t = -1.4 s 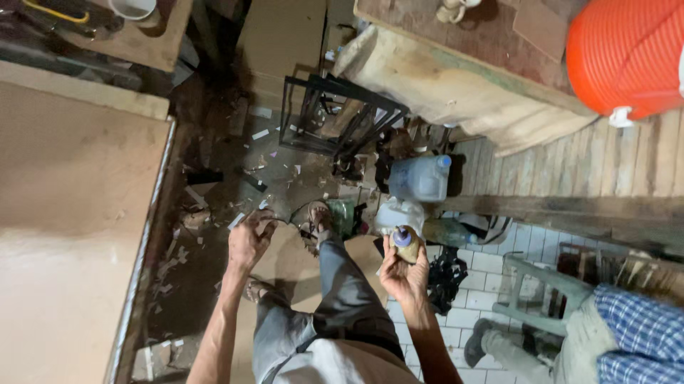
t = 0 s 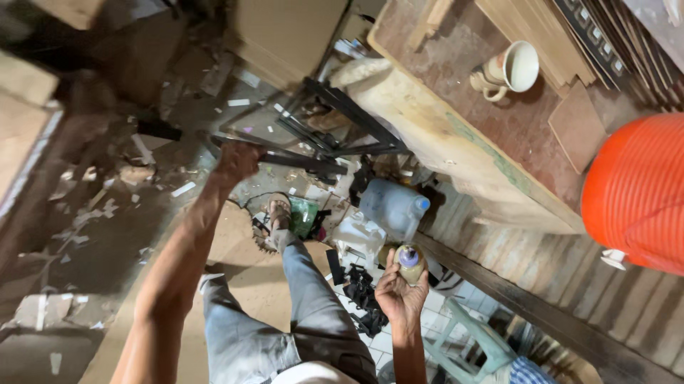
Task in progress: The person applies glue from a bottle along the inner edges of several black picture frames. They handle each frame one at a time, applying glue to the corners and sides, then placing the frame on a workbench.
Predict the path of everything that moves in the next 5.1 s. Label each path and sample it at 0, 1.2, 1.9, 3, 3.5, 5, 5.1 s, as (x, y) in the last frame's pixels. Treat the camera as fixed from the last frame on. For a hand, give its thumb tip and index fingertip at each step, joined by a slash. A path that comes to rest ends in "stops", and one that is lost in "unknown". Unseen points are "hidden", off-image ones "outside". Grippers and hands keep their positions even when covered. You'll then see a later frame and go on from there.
glue bottle with purple nozzle: (409, 262) outside outside outside outside outside outside
black rectangular picture frame: (278, 147) outside outside outside outside outside outside
left hand: (258, 157)/(267, 150) outside outside outside outside outside outside
right hand: (430, 267)/(396, 251) outside outside outside outside outside outside

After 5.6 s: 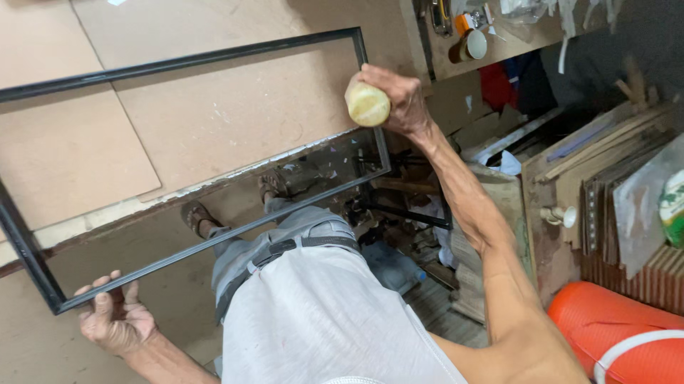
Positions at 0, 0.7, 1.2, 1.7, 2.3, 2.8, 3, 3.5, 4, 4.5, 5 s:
glue bottle with purple nozzle: (367, 101) (386, 165) (374, 139) (329, 134) (54, 211) (321, 153) (355, 130) (260, 116) (202, 128) (177, 188) (151, 209)
black rectangular picture frame: (198, 160) (191, 150) (189, 149) (185, 138) (199, 139) (206, 137) (183, 141) outside outside outside outside
left hand: (104, 292)/(90, 289) (109, 283)/(94, 284) (100, 283)/(86, 281) (107, 276)/(89, 275) (81, 303)/(105, 257) (131, 266)/(113, 264) (107, 283)/(88, 282) outside outside (122, 256)/(94, 208) (174, 228)/(150, 167)
right hand: (357, 106)/(361, 78) (381, 168)/(381, 142) (366, 140)/(363, 113) (328, 158)/(320, 130) (80, 229)/(60, 200) (312, 168)/(306, 143) (351, 143)/(348, 125) (266, 122)/(264, 116) (222, 119)/(182, 137) (195, 174)/(163, 207) (210, 213)/(209, 238)

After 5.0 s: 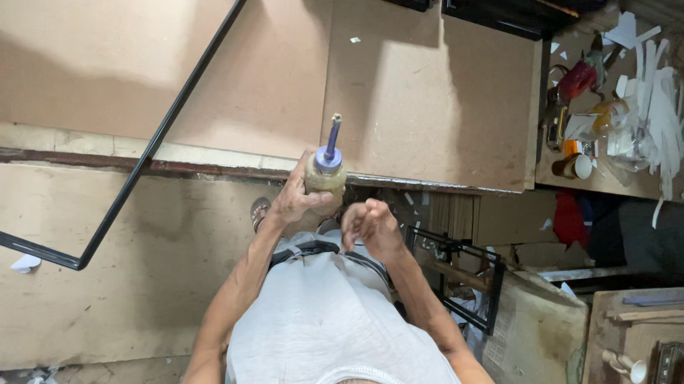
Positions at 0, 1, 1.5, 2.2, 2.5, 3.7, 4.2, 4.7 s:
glue bottle with purple nozzle: (325, 178) (347, 197) (361, 211) (341, 211) (328, 206) outside outside outside
black rectangular picture frame: hidden hidden hidden hidden hidden (490, 305) (470, 301) (457, 299)
left hand: (337, 198)/(336, 152) (309, 198)/(351, 179) (316, 193)/(366, 197) (304, 194)/(348, 195) (314, 206)/(334, 192) (481, 279)/(500, 274) (475, 271)/(482, 271) (457, 279)/(461, 278)
right hand: (366, 199)/(347, 218) (342, 224)/(367, 178) (372, 230)/(387, 192) (349, 221)/(365, 194) (356, 235)/(374, 213) outside outside outside

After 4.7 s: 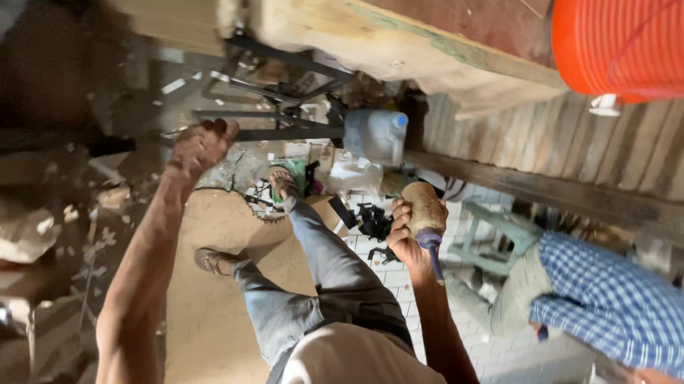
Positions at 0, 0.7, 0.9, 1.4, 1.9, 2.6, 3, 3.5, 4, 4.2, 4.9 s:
glue bottle with purple nozzle: (424, 213) (133, 286) outside outside outside outside outside outside outside outside outside
black rectangular picture frame: (262, 130) (7, 376) outside outside outside outside outside outside outside outside outside
left hand: (224, 131)/(227, 119) outside outside outside outside outside outside outside outside outside outside
right hand: (446, 202)/(402, 200) (134, 263)/(77, 288) outside outside outside outside outside outside outside outside outside

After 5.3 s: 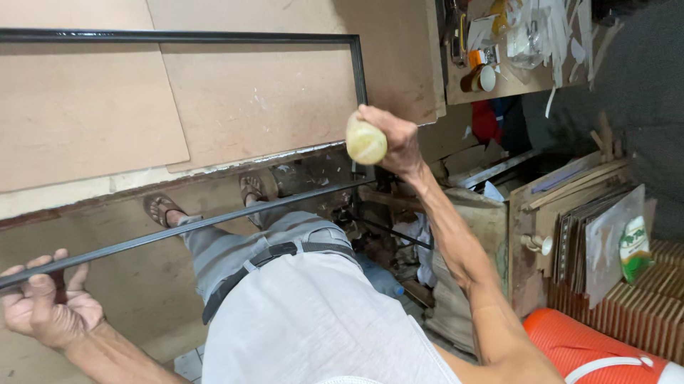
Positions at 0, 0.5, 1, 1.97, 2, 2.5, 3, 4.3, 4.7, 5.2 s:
glue bottle with purple nozzle: (366, 139) (389, 197) (229, 150) (307, 150) (320, 149) (409, 127) (332, 132) (415, 319) (406, 357) (446, 282)
black rectangular picture frame: (171, 133) (184, 135) (159, 152) (183, 132) (186, 129) (132, 126) outside hidden hidden hidden
black rectangular picture frame: (393, 219) (393, 219) (393, 219) (393, 219) (393, 219) (393, 219) (393, 219) (393, 219) (394, 222) (363, 208)
left hand: (45, 272)/(29, 273) (51, 276)/(45, 269) (58, 267)/(57, 253) (21, 268)/(45, 245) (29, 263)/(42, 245) outside outside (396, 216)/(404, 208) (404, 203)/(409, 200) (344, 207)/(338, 199)
right hand: (354, 138)/(359, 111) (379, 199)/(381, 173) (233, 189)/(213, 149) (297, 168)/(294, 137) (309, 167)/(307, 136) (401, 134)/(403, 132) (327, 139)/(330, 138) (420, 330)/(414, 311) (415, 371)/(407, 349) (458, 293)/(446, 271)

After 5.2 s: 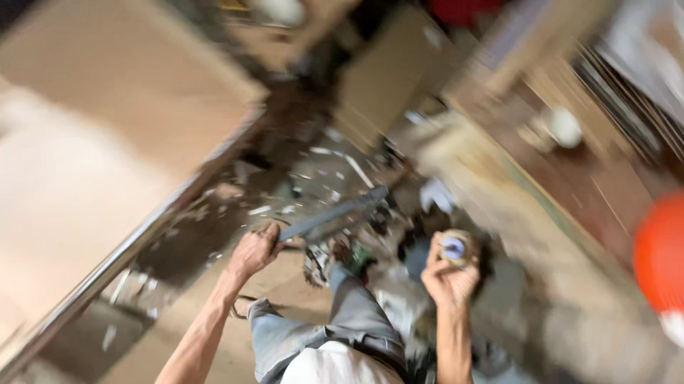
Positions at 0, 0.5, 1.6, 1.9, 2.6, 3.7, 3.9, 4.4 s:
glue bottle with purple nozzle: (455, 250) (282, 210) (4, 255) outside (15, 322) outside outside (7, 176)
black rectangular picture frame: (326, 219) (210, 200) (107, 213) (99, 222) (97, 230) (103, 230) (109, 230) (129, 237)
left hand: (283, 240)/(274, 236) (64, 354)/(94, 351) (46, 373)/(28, 378) (54, 371)/(33, 372) (73, 360)/(49, 363) (75, 368)/(52, 370) (76, 369)/(55, 372) outside
right hand: (476, 257)/(451, 234) (298, 218)/(272, 195) (19, 274)/outside (4, 314)/outside (30, 343)/outside outside outside (19, 199)/outside

